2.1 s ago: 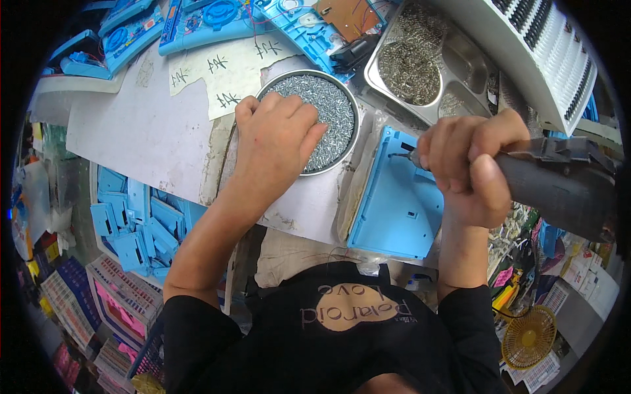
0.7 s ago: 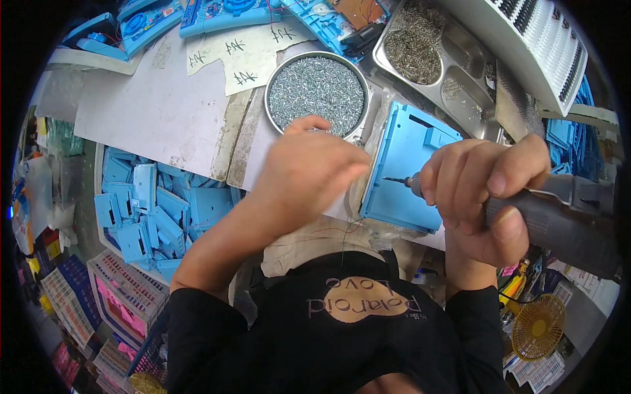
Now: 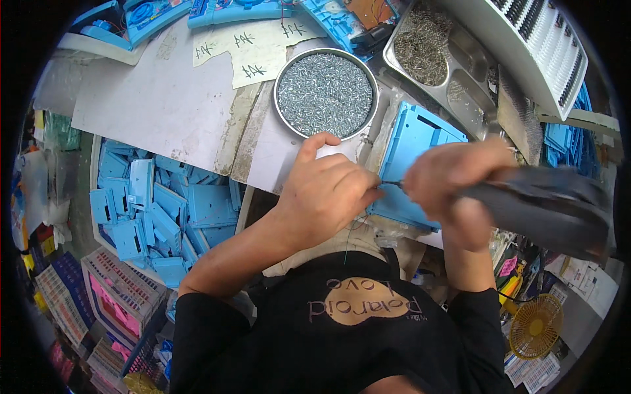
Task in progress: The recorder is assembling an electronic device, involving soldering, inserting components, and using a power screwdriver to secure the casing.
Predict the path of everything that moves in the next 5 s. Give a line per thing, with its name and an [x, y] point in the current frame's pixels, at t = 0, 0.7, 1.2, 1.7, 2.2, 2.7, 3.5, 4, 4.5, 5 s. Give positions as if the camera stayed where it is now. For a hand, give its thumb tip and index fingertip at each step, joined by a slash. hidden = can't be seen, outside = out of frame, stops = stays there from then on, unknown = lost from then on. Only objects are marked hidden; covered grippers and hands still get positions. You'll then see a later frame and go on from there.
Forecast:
grey power screwdriver: [527, 205] [521, 263] [476, 301] [559, 235] [560, 223] [547, 247] [578, 218] [578, 180] hidden hidden
closed blue toy casing: [416, 163] [416, 163] [425, 166] [427, 172] [430, 172] [434, 173] [125, 251] [131, 244] [138, 236] [138, 236]
open blue toy casing with circuit board: [355, 20] [355, 20] [355, 20] [355, 20] [355, 20] [355, 20] [355, 20] [344, 8] [442, 46] [429, 174]
left hand: [373, 194]/[372, 186] [339, 134]/[342, 120] [402, 161]/[424, 152] [408, 182]/[428, 170] [407, 178]/[428, 168] [407, 180]/[430, 167] [140, 230]/[128, 246] outside [366, 65]/[313, 1] [386, 238]/[416, 219]
right hand: [453, 211]/[459, 181] [472, 271]/[472, 229] [379, 254]/[401, 239] [537, 211]/[540, 184] [540, 196]/[541, 176] [510, 228]/[509, 213] [566, 209]/[567, 183] [558, 190]/[578, 154] [486, 151]/[433, 101] [476, 168]/[453, 171]

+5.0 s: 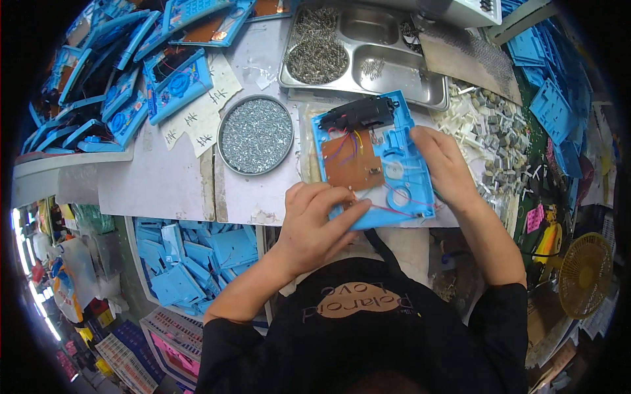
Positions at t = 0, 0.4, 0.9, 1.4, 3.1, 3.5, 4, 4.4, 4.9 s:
open blue toy casing with circuit board: [373, 160] [360, 158] stops
white plastic button: hidden hidden hidden hidden hidden hidden [453, 144] [459, 153] [478, 169]
left hand: [351, 233]/[363, 207] [341, 220]/[351, 200] [369, 231]/[381, 214] [328, 254]/[324, 246] [324, 227]/[324, 214] [324, 224]/[323, 212] [319, 226]/[319, 214] [360, 114]/[357, 106] [368, 62]/[362, 58]
right hand: [410, 132]/[398, 145] [397, 149]/[409, 149] [395, 261]/[386, 208] [334, 224]/[330, 205] [387, 201]/[385, 189] [382, 200]/[381, 186] [445, 160]/[447, 147] [462, 160]/[462, 155] [473, 179]/[479, 166]

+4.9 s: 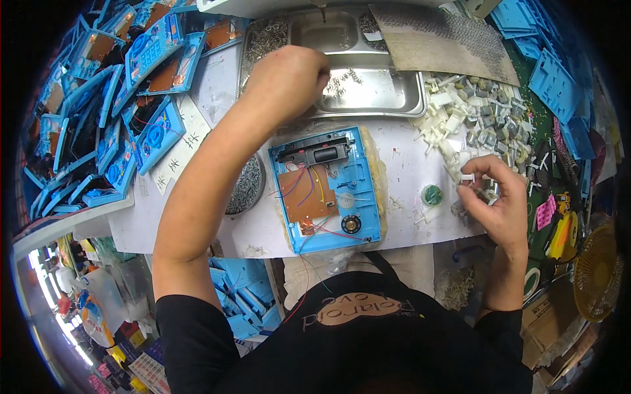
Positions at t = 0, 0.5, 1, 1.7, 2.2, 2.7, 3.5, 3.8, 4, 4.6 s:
white plastic button: [467, 178] [439, 148] [371, 70] [360, 75] [374, 84] [425, 80] [350, 242] [353, 243] [356, 247] [453, 235]
small metal spring: hidden hidden hidden hidden hidden hidden [313, 221] [329, 230] [338, 236] [437, 216]
left hand: [324, 75]/[318, 72] [355, 93]/[347, 84] [352, 81]/[349, 84] [344, 61]/[335, 61] [326, 78]/[327, 61] [351, 77]/[351, 67] [307, 224]/[307, 207] [316, 230]/[311, 218] [327, 236]/[319, 221] [358, 211]/[357, 207]
right hand: [461, 190]/[467, 174] [429, 158]/[436, 142] [366, 88]/[369, 65] [360, 84]/[361, 71] [366, 93]/[374, 74] [428, 98]/[439, 89] [382, 254]/[367, 247] [387, 257]/[370, 250] [387, 263]/[373, 255] [453, 254]/[454, 219]

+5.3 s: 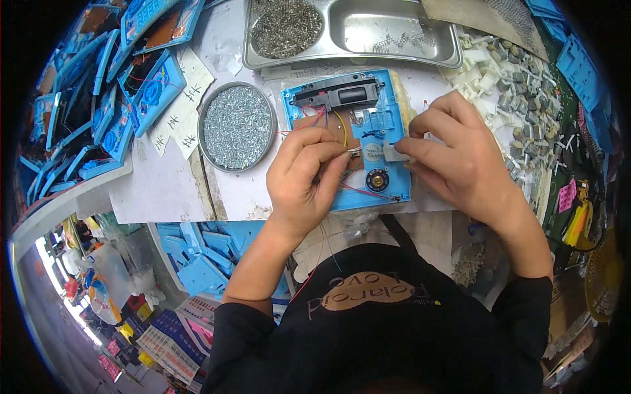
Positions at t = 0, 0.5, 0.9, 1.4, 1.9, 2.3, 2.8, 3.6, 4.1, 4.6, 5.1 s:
white plastic button: [394, 153] [381, 153] [386, 152] stops
grey plastic button: hidden hidden hidden [516, 132] [502, 137] [540, 148] [532, 139] [472, 155] [428, 179] [421, 187] [405, 201]
small metal spring: hidden hidden hidden hidden hidden hidden hidden hidden [411, 199] [405, 197] [394, 200]
left hand: [345, 154]/[338, 148] [351, 157]/[344, 152] [340, 168]/[334, 157] [420, 169]/[432, 144] [496, 144]/[493, 122] [480, 30]/[460, 23] outside [410, 199]/[420, 191] [407, 203]/[401, 165] [395, 198]/[399, 184] [385, 201]/[383, 190]
right hand: [420, 165]/[408, 144] [403, 165]/[395, 143] [470, 147]/[474, 132] [504, 130]/[514, 121] [504, 151]/[498, 125] [556, 165]/[546, 157] [526, 153]/[525, 113] [477, 167]/[468, 138] [426, 201]/[415, 156] [418, 202]/[420, 153] [409, 208]/[407, 190]

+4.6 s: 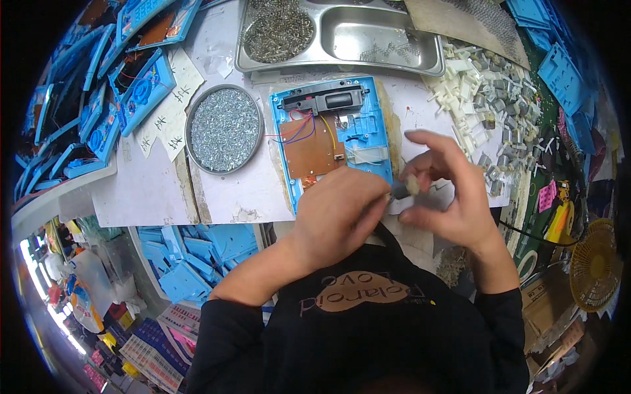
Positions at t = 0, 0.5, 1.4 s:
grey plastic button: [404, 188] [390, 201] [373, 129]
small metal spring: [389, 197] [379, 200] [356, 133]
left hand: [379, 199]/[384, 184] [370, 202]/[369, 190] [321, 167]/[322, 158]
right hand: [402, 202]/[403, 155] [393, 208]/[393, 189] [385, 138]/[379, 117]

